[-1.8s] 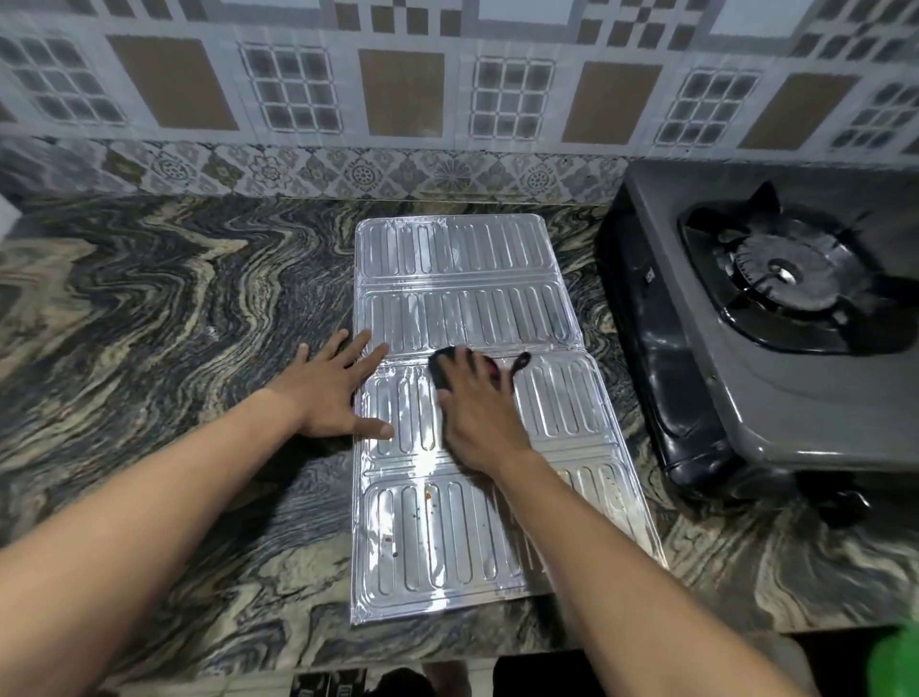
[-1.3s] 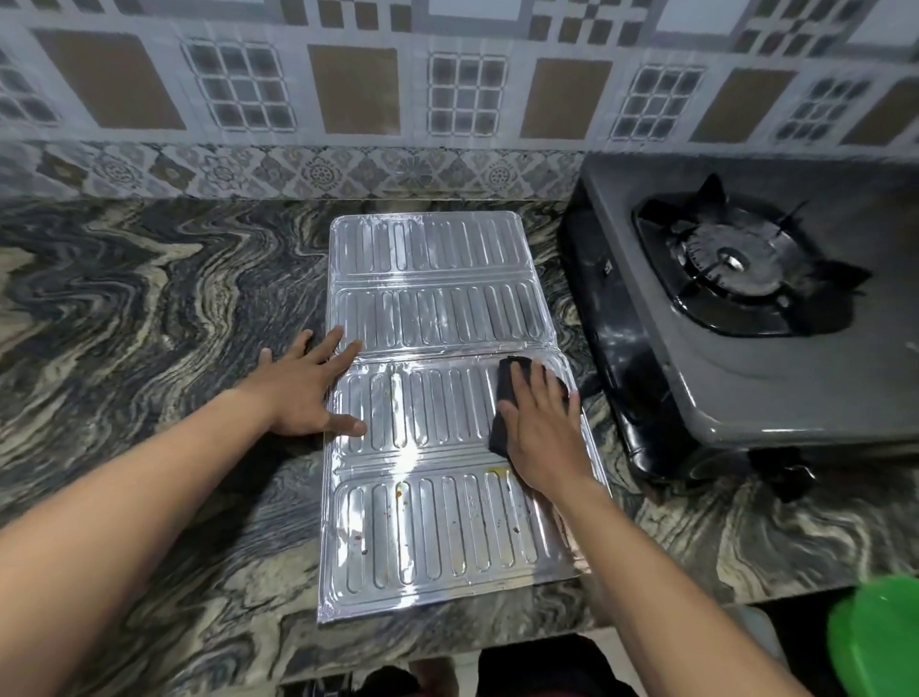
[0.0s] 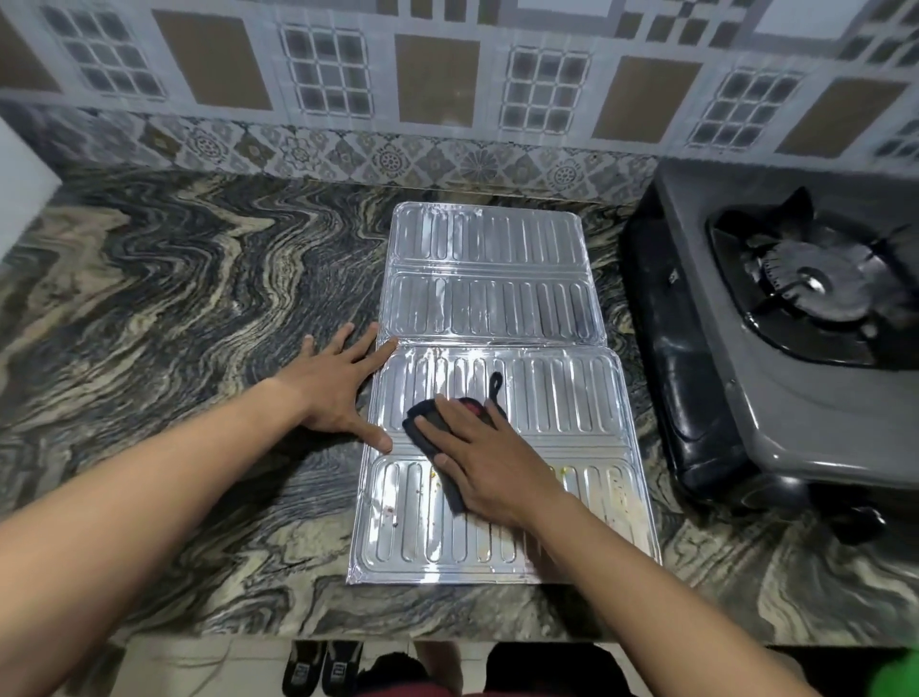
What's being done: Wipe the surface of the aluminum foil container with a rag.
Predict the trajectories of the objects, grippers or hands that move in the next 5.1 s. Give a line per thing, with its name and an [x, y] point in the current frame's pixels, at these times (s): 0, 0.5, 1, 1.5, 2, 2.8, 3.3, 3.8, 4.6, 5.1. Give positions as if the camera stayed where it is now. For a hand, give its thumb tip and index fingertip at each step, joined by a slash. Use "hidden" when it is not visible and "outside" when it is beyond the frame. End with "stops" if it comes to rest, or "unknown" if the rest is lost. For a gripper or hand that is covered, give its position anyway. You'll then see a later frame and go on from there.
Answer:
black rag: [429, 428] [493, 420] [551, 415] [571, 495] [511, 492] [378, 531] [493, 518] [500, 479] [510, 509] [542, 534]
left hand: [392, 451]/[396, 336] [409, 461]/[406, 365] [408, 466]/[403, 368] [404, 470]/[401, 372] [401, 442]/[404, 374] [385, 430]/[397, 373] [386, 430]/[396, 374] [388, 432]/[399, 373] [386, 428]/[398, 372] [443, 440]/[447, 391]
right hand: [439, 452]/[420, 411] [490, 435]/[491, 390] [545, 428]/[555, 387] [563, 510]/[584, 461] [506, 508]/[522, 456] [386, 559]/[364, 513] [500, 540]/[490, 490] [492, 505]/[509, 452] [510, 528]/[513, 476] [552, 514]/[550, 451]

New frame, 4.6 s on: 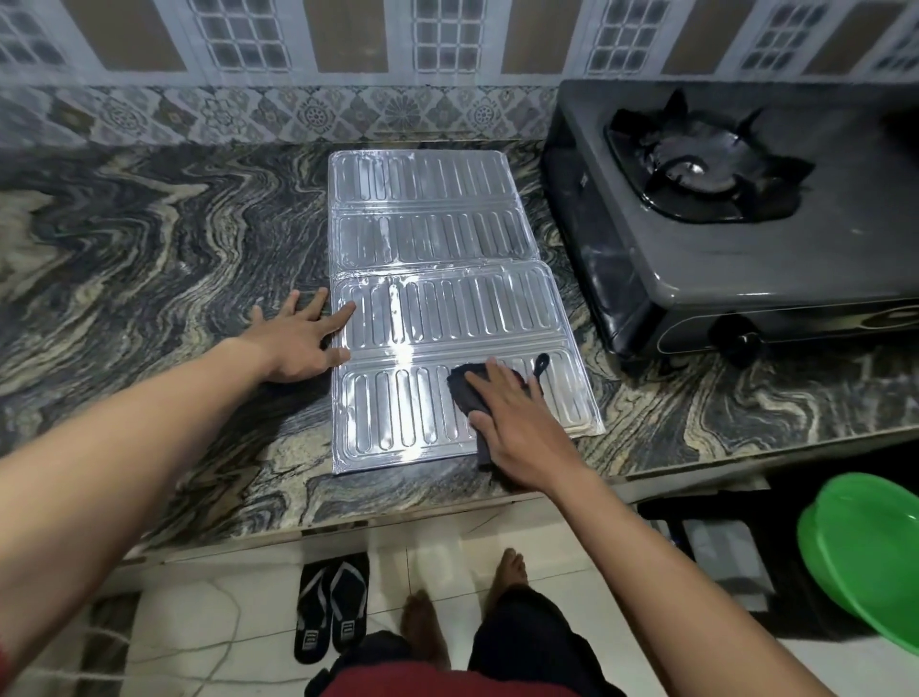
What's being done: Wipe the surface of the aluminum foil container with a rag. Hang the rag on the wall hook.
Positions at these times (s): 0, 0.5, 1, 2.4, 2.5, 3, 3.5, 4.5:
black rag: [471, 391] [497, 405] [512, 399] outside outside outside outside outside
left hand: [351, 351]/[355, 301] [404, 347]/[402, 307] [502, 392]/[485, 374] outside outside outside outside outside
right hand: [474, 408]/[472, 369] [508, 390]/[499, 341] [506, 372]/[510, 365] outside outside outside outside outside

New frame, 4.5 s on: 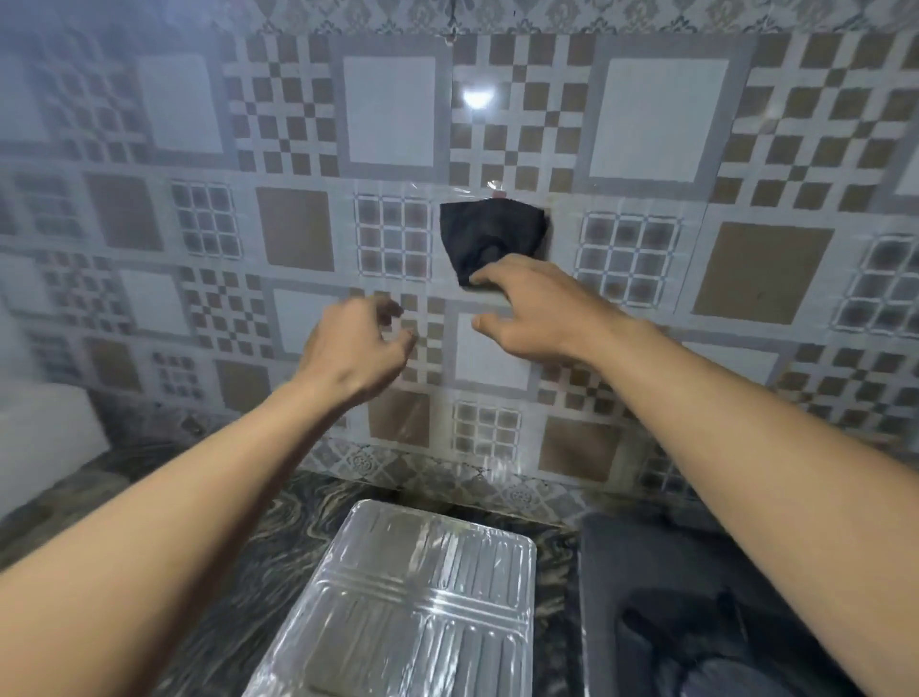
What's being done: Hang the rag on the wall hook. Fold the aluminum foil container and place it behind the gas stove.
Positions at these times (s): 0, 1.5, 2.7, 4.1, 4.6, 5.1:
ribbed aluminum foil sheet: [414, 618] outside [429, 625] [479, 521] [507, 498] [608, 463]
left hand: [416, 326]/[400, 311] outside [298, 485]/[88, 601] [373, 555]/[372, 452] [391, 527]/[414, 455] [484, 502]/[497, 412]
right hand: [474, 315]/[473, 268] [310, 666]/[280, 633] [431, 464]/[368, 470] [493, 418]/[436, 396] [542, 396]/[491, 381] [630, 393]/[579, 367]

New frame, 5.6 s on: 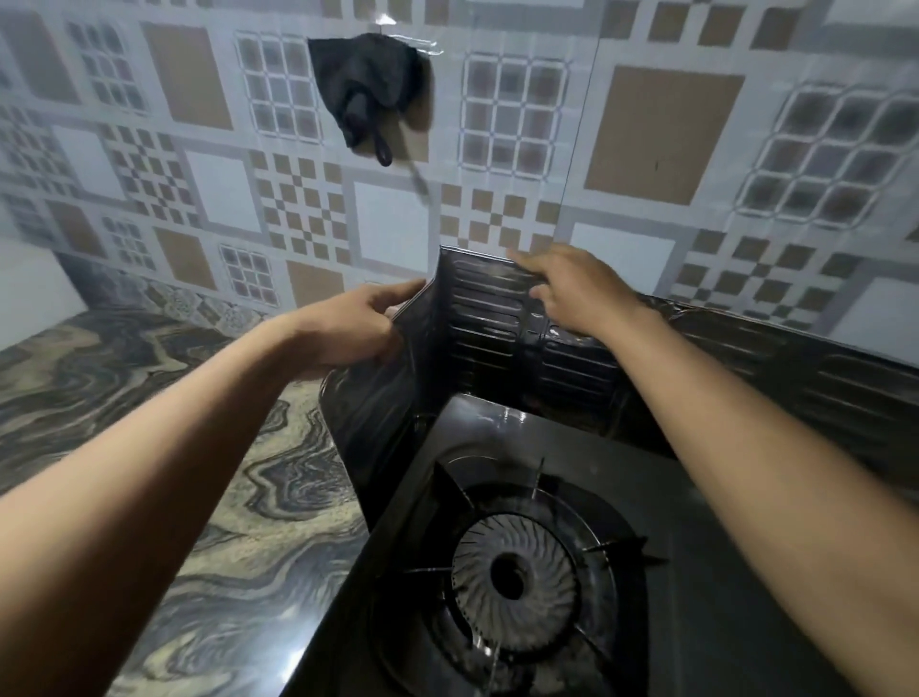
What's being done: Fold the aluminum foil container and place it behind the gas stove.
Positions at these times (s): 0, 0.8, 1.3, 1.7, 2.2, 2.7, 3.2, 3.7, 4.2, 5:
ribbed aluminum foil sheet: [524, 345] [548, 351] [573, 347] [556, 343] [548, 351] [553, 352] [543, 353] [547, 353] [557, 367] [563, 345]
left hand: [377, 354]/[439, 285] [424, 356]/[475, 286] [429, 356]/[475, 279] [429, 352]/[460, 298] [420, 336]/[431, 321] [421, 341]/[429, 326] [412, 341]/[423, 334] [419, 343]/[424, 338] [422, 348]/[427, 276] [447, 345]/[458, 275]
right hand: [539, 289]/[512, 249] [556, 316]/[544, 257] [587, 321]/[572, 264] [552, 299]/[549, 249] [468, 274]/[456, 270] [462, 283]/[448, 251] [453, 275]/[443, 260] [457, 264]/[444, 252] [543, 337]/[515, 286] [607, 321]/[569, 295]

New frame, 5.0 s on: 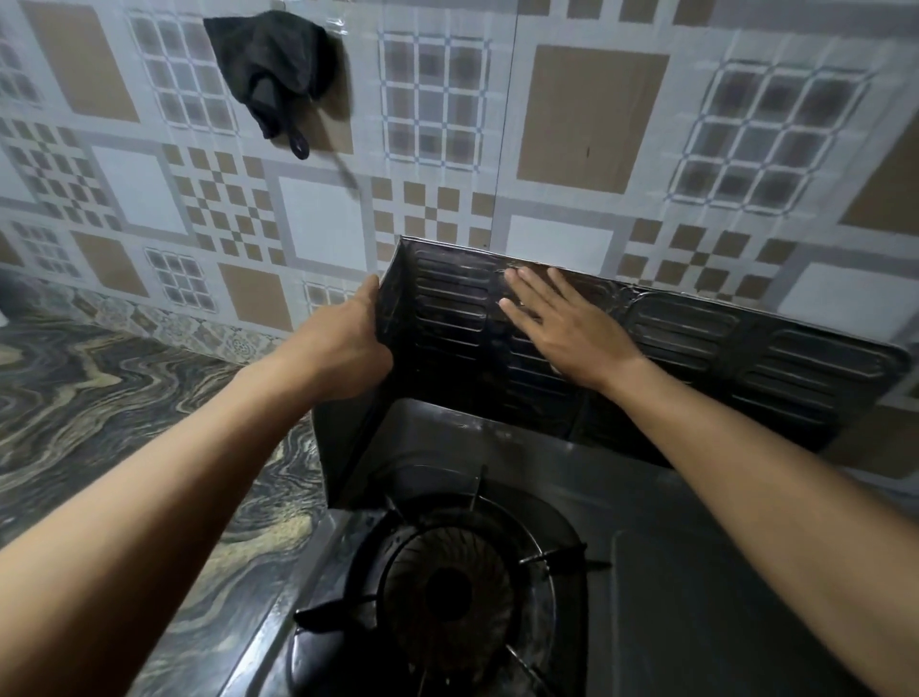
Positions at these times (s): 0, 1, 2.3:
ribbed aluminum foil sheet: [503, 345] [509, 358] [518, 355]
left hand: [372, 353]/[384, 276] [549, 353]/[580, 300] [542, 362]/[586, 306]
right hand: [550, 317]/[512, 291] [639, 378]/[612, 324] [663, 387]/[631, 327]

